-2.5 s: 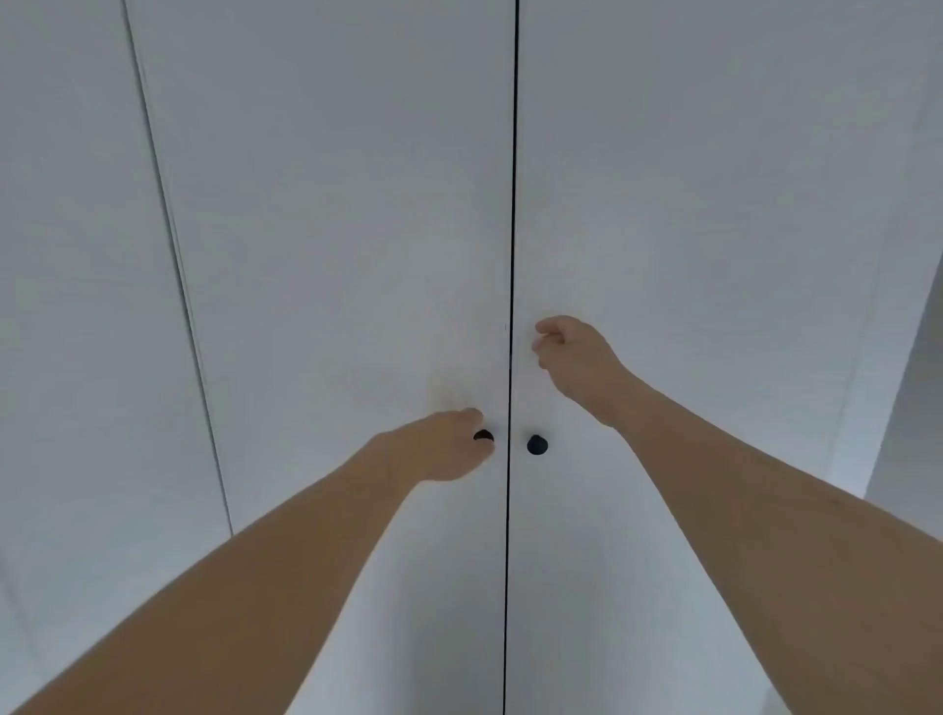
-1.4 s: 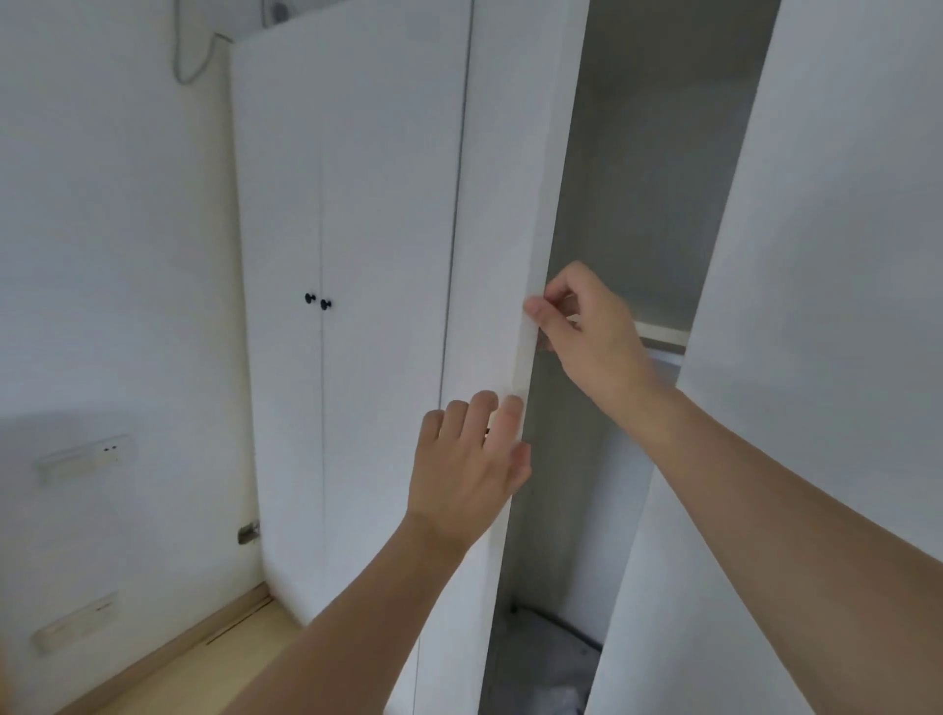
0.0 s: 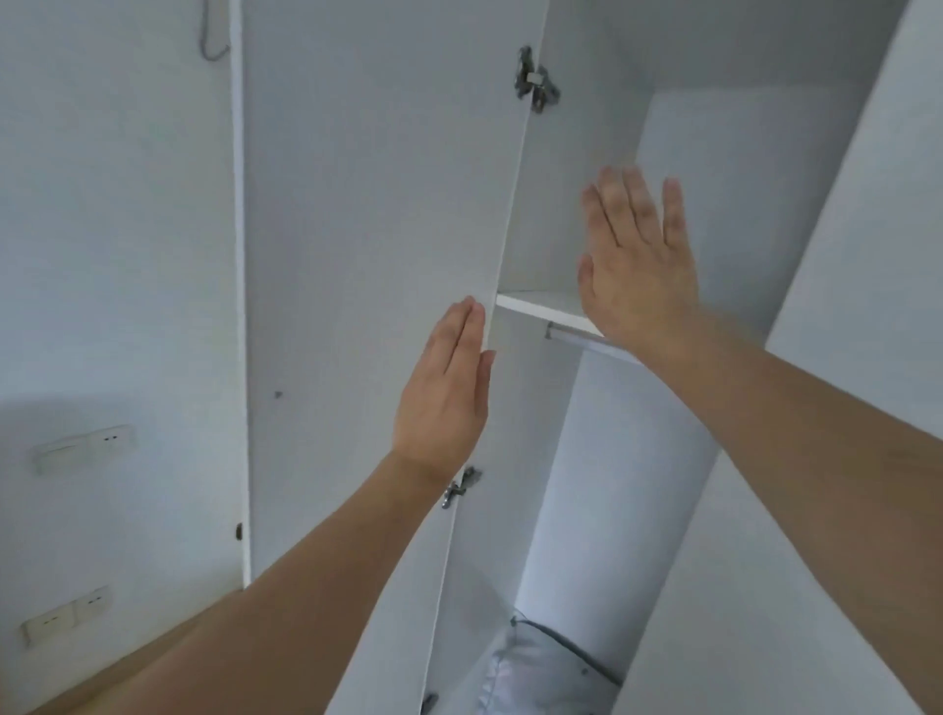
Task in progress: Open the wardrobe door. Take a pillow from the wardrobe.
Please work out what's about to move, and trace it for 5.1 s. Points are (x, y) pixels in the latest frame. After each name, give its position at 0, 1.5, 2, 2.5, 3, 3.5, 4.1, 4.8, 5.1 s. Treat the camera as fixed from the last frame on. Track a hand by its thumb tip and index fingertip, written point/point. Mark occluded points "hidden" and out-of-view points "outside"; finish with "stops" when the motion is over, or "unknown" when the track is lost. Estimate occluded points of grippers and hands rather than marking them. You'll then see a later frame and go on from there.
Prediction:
white wardrobe door with black knob: (825, 442) outside outside outside outside stops
floral pillow: (548, 678) (548, 678) (548, 678) (548, 678) (548, 678) (548, 678) (548, 678) outside outside
left hand: (485, 350)/(473, 309) outside/(921, 675) unknown
right hand: (592, 257)/(600, 187) outside unknown

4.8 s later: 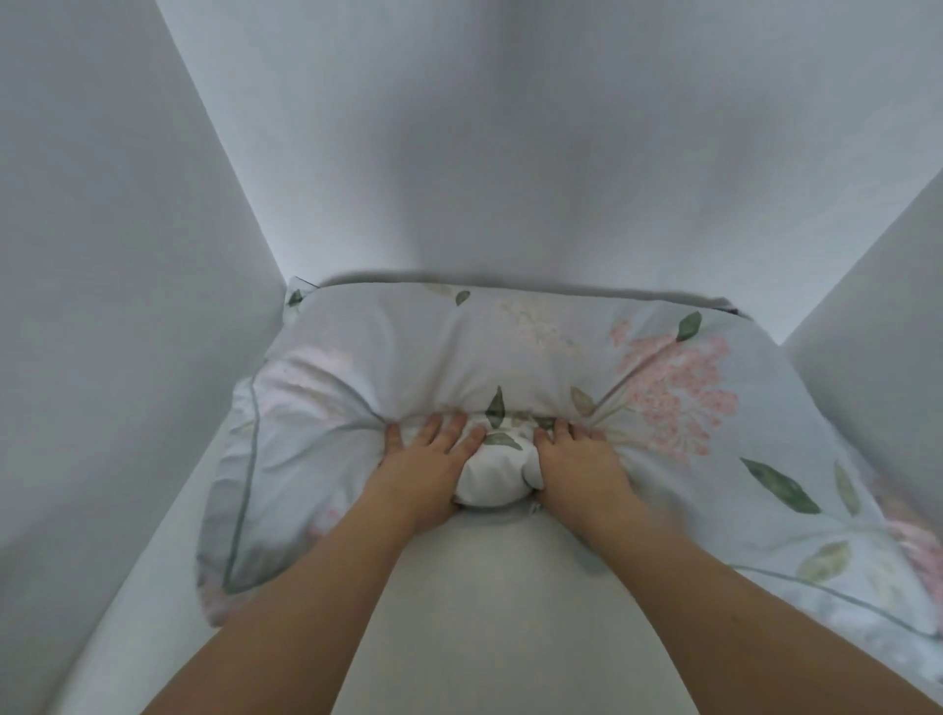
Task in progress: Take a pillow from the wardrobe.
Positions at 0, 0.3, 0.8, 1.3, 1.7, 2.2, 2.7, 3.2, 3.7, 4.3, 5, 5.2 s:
floral pillow: (523, 420) (503, 494) hidden hidden hidden hidden hidden hidden hidden hidden hidden hidden
left hand: (462, 491)/(479, 418) (441, 581)/(459, 514) unknown
right hand: (539, 477)/(543, 424) (537, 559)/(540, 539) unknown

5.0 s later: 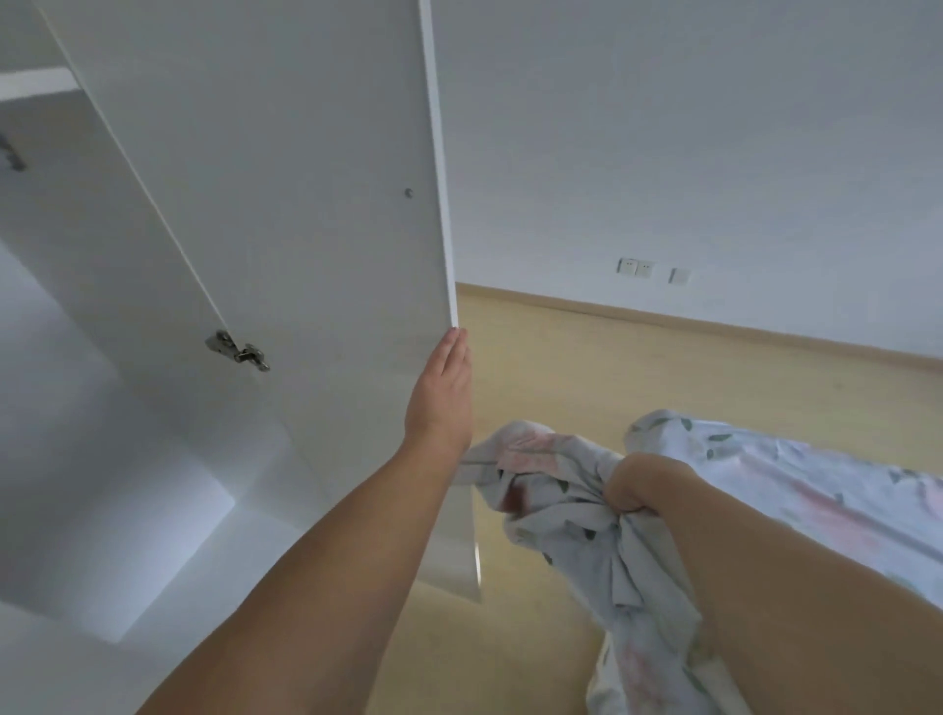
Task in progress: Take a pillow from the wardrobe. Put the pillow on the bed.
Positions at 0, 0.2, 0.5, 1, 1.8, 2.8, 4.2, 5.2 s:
white wardrobe door with black knob: (317, 251) (313, 256) (267, 290) (36, 353) (28, 295) (28, 295) hidden hidden
floral pillow: (604, 553) (616, 557) (567, 560) (400, 629) (264, 549) (152, 677) hidden hidden
left hand: (472, 393)/(470, 341) (476, 399)/(459, 380) (389, 440)/(389, 439) (137, 549)/(103, 514) (1, 549)/outside outside unknown
right hand: (609, 501)/(624, 483) (616, 507)/(622, 495) (558, 522)/(567, 497) (404, 597)/(428, 557) (237, 520)/(219, 531) (141, 665)/(127, 668) unknown

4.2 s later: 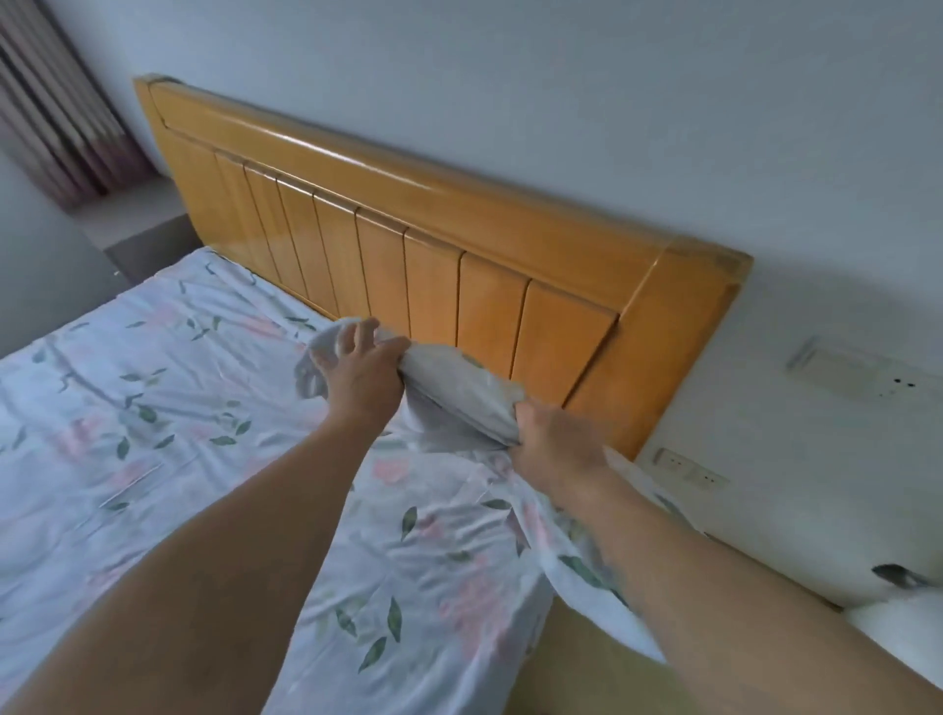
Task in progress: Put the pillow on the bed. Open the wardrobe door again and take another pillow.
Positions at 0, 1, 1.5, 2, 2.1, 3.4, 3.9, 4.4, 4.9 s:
white wardrobe door with black knob: (902, 634) (902, 634) (902, 634) (902, 634) (902, 634) (902, 634) outside outside outside
floral pillow: (479, 420) (385, 468) (390, 476) (390, 476) (390, 476) hidden hidden hidden hidden
left hand: (382, 370)/(406, 346) (311, 439)/(323, 431) (391, 448)/(381, 429) (446, 436)/(436, 412) (493, 435)/(486, 403) unknown
right hand: (517, 439)/(524, 434) (435, 424)/(455, 419) (443, 464)/(455, 437) (518, 463)/(535, 436) (552, 471)/(571, 443) unknown

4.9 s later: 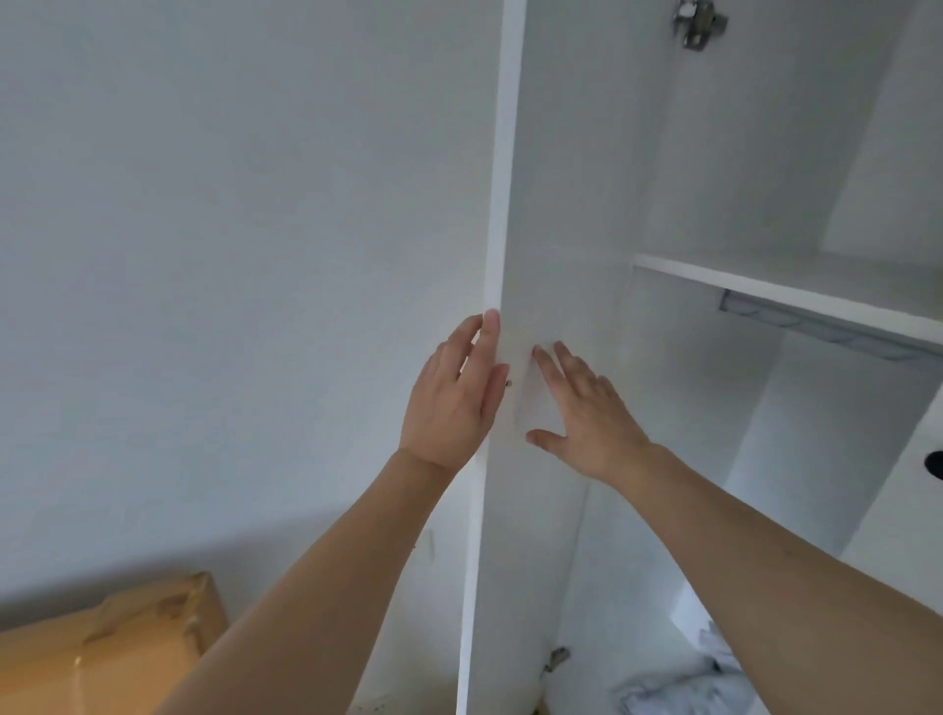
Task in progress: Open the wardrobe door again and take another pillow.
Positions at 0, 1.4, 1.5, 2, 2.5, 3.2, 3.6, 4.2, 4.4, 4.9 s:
white wardrobe door with black knob: (553, 339) (552, 301) stops
white wardrobe door with black knob: (906, 523) (906, 523) (906, 523) outside outside hidden hidden outside stops
left hand: (496, 362)/(486, 314) (852, 411)/(841, 378) (867, 412)/(876, 402) (879, 449)/(914, 474) (873, 618)/(883, 627) unknown
right hand: (525, 431)/(542, 345) outside outside outside outside unknown

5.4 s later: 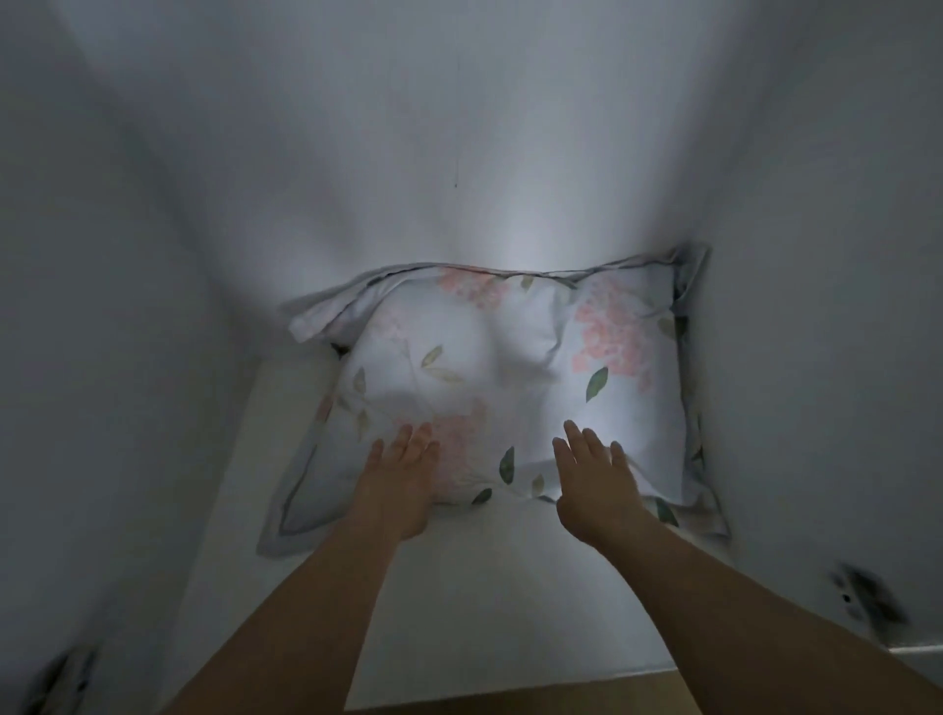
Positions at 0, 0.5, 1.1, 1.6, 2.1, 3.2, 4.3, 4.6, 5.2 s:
floral pillow: (494, 391) (501, 380) (506, 453) (635, 522) hidden hidden hidden hidden hidden
left hand: (422, 494)/(434, 433) (436, 435)/(433, 397) (426, 497)/(423, 496) (303, 273)/(305, 319) unknown
right hand: (566, 487)/(558, 428) (540, 436)/(537, 398) (546, 500)/(542, 498) (822, 356)/(768, 331) unknown

